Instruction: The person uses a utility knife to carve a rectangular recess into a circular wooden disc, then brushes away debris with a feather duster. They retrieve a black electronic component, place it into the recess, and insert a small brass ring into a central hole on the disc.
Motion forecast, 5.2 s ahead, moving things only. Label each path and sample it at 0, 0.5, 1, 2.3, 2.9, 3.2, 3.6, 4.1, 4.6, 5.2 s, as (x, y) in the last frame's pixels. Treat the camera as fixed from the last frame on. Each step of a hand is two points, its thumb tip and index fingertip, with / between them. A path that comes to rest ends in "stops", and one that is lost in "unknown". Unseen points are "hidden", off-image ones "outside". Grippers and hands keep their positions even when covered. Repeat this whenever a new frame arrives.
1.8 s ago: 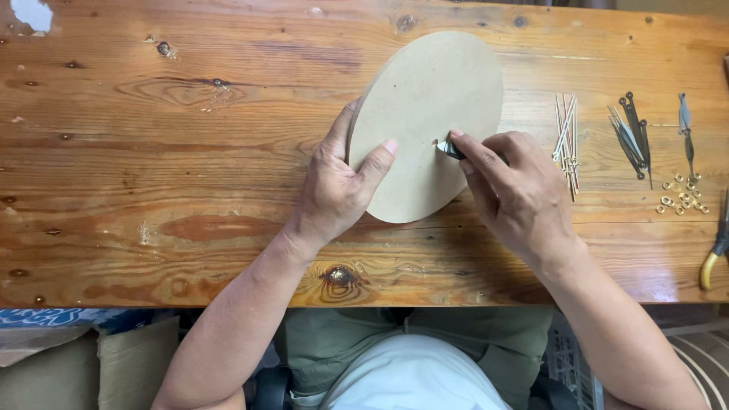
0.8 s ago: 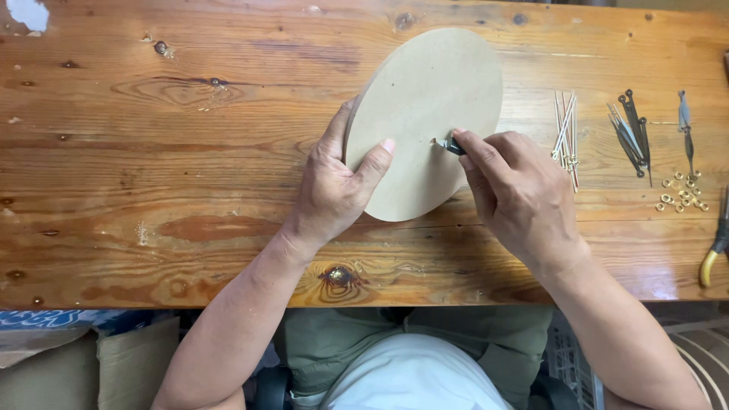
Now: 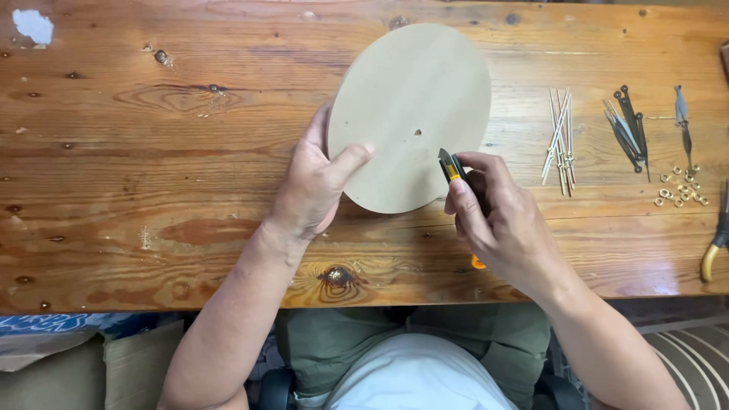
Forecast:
round wooden disc: (409, 118) (421, 119) (421, 119) (421, 116) (425, 118) (427, 120) (429, 120) (428, 119) (415, 118) (415, 118)
yellow and black utility knife: (462, 199) (454, 197) (446, 200) (430, 214) (446, 212) (441, 216) (444, 216) (443, 214) (497, 139) (500, 116)
left hand: (370, 146)/(360, 103) (389, 148)/(389, 117) (391, 151)/(391, 129) (391, 151)/(392, 135) (397, 152)/(399, 126) (398, 158)/(398, 133) (400, 156)/(399, 133) (398, 156)/(399, 131) (389, 134)/(390, 119) (388, 146)/(388, 110)
right hand: (454, 189)/(456, 166) (446, 178)/(445, 165) (440, 179)/(440, 161) (435, 173)/(429, 169) (449, 176)/(448, 163) (444, 179)/(446, 165) (444, 179)/(447, 165) (442, 180)/(445, 166) (477, 141)/(456, 126) (472, 122)/(443, 122)

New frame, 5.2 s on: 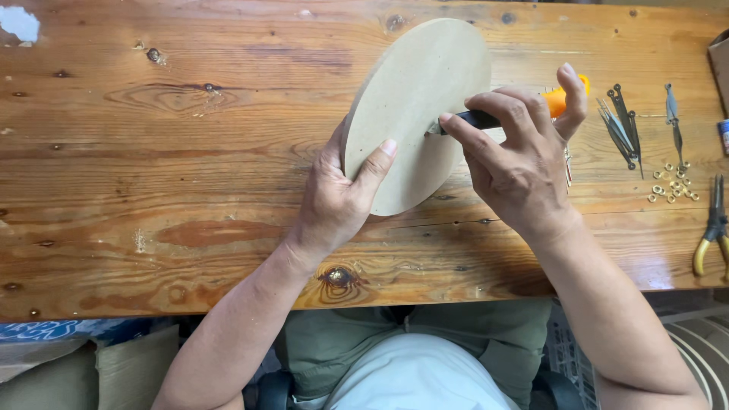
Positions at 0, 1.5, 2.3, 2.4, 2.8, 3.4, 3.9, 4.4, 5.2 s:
round wooden disc: (417, 116) (416, 115) (414, 115) (417, 116) (423, 123) (422, 126) (426, 139) (425, 143) (420, 145)
yellow and black utility knife: (501, 114) (502, 117) (497, 118) (510, 117) (500, 116) (534, 99) (524, 97) (517, 107) (524, 107)
left hand: (390, 145)/(389, 108) (388, 144)/(385, 107) (382, 141)/(377, 107) (379, 139)/(377, 105) (385, 143)/(384, 110) (378, 136)/(376, 103) (381, 140)/(387, 113) (374, 135)/(387, 113) (378, 140)/(387, 114)
right hand: (473, 120)/(445, 120) (472, 121)/(441, 120) (495, 125)/(496, 102) (466, 133)/(506, 90) (423, 143)/(496, 101) (472, 113)/(527, 82) (463, 111)/(518, 83) (454, 136)/(506, 90) (455, 118)/(456, 139)

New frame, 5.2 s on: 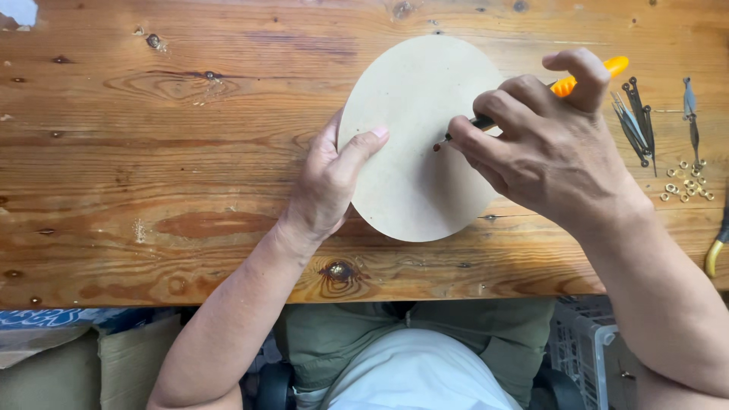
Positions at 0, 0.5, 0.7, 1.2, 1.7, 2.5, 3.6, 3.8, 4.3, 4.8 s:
round wooden disc: (425, 138) (425, 142) (426, 144) (424, 134) (428, 127) (435, 123) (439, 123) (445, 112) (439, 107) (438, 115)
yellow and black utility knife: (535, 99) (531, 106) (533, 108) (533, 113) (500, 122) (526, 133) (573, 205) (568, 205) (535, 189) (496, 168)
left hand: (382, 131)/(392, 105) (386, 133)/(396, 113) (388, 135)/(398, 115) (380, 130)/(391, 103) (383, 135)/(392, 105) (378, 135)/(387, 103) (366, 133)/(414, 125) (386, 156)/(409, 144) (379, 128)/(400, 102) (392, 147)/(407, 148)
right hand: (462, 110)/(463, 132) (467, 116)/(459, 138) (464, 119)/(458, 140) (466, 116)/(462, 133) (439, 145)/(493, 103) (418, 167)/(523, 98) (507, 186)/(502, 196) (500, 185)/(500, 196) (491, 204)/(531, 159) (478, 160)/(481, 141)

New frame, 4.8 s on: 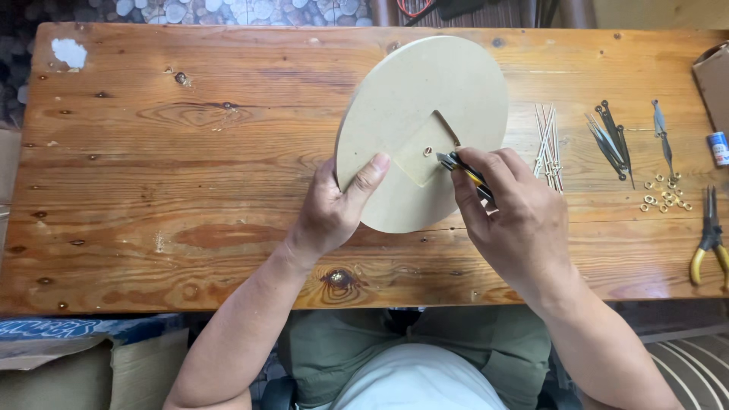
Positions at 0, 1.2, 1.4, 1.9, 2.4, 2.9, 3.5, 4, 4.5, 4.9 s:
round wooden disc: (421, 134) (422, 130) (423, 129) (422, 121) (415, 141) (406, 146) (416, 146) stops
yellow and black utility knife: (474, 179) (457, 185) (462, 182) (452, 189) (441, 170) (451, 189) (442, 184) (445, 189) (450, 186) (451, 186)
left hand: (382, 161)/(397, 163) (385, 166)/(384, 187) (387, 167)/(386, 188) (386, 165)/(393, 166) (392, 162)/(405, 174) (392, 155)/(390, 176) (398, 160)/(398, 168) stops
right hand: (459, 173)/(460, 155) (443, 175)/(448, 162) (448, 172)/(452, 157) (444, 172)/(453, 168) (435, 173)/(439, 158) (435, 183)/(437, 167) (434, 182)/(433, 166) (434, 182)/(434, 170) stops

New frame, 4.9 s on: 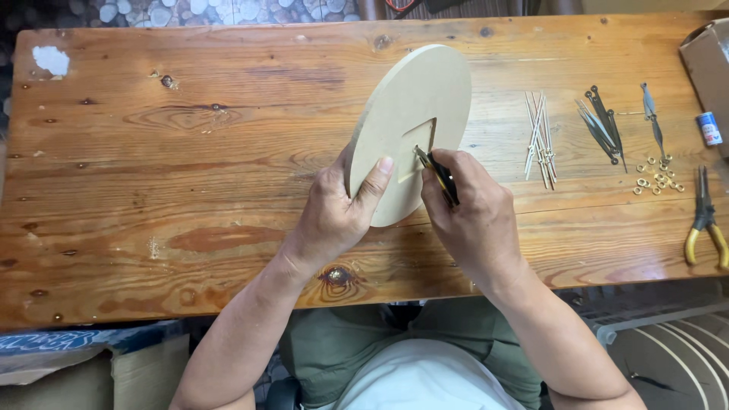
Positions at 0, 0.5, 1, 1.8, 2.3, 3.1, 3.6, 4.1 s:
round wooden disc: (409, 136) (409, 135) (408, 135) (413, 135) (414, 138) (398, 148) (401, 145) (406, 143)
yellow and black utility knife: (443, 178) (443, 178) (442, 180) (448, 178) (447, 200) (443, 183) stops
left hand: (386, 156)/(389, 156) (388, 156)/(392, 147) (384, 154)/(389, 154) (391, 161)/(396, 149) (382, 160)/(394, 136) (377, 149)/(386, 143) (363, 159)/(367, 131) (381, 150)/(389, 146)

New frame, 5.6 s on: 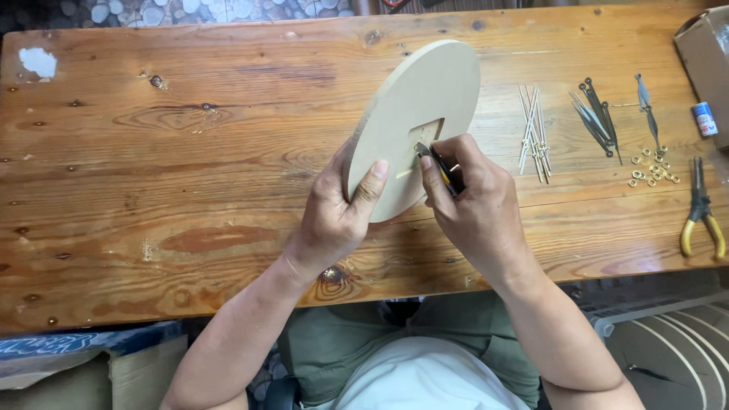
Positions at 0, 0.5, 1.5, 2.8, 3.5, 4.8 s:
yellow and black utility knife: (445, 172) (439, 206) (440, 183) (422, 195) (425, 173) (425, 167)
left hand: (380, 162)/(386, 120) (388, 170)/(390, 125) (371, 162)/(372, 142) (380, 155)/(388, 151) (381, 156)/(387, 154) (378, 151)/(381, 153)
right hand: (426, 160)/(432, 158) (426, 156)/(425, 152) (423, 164)/(424, 159) (419, 174)/(425, 161) (419, 171)/(427, 159) (419, 168)/(420, 156)

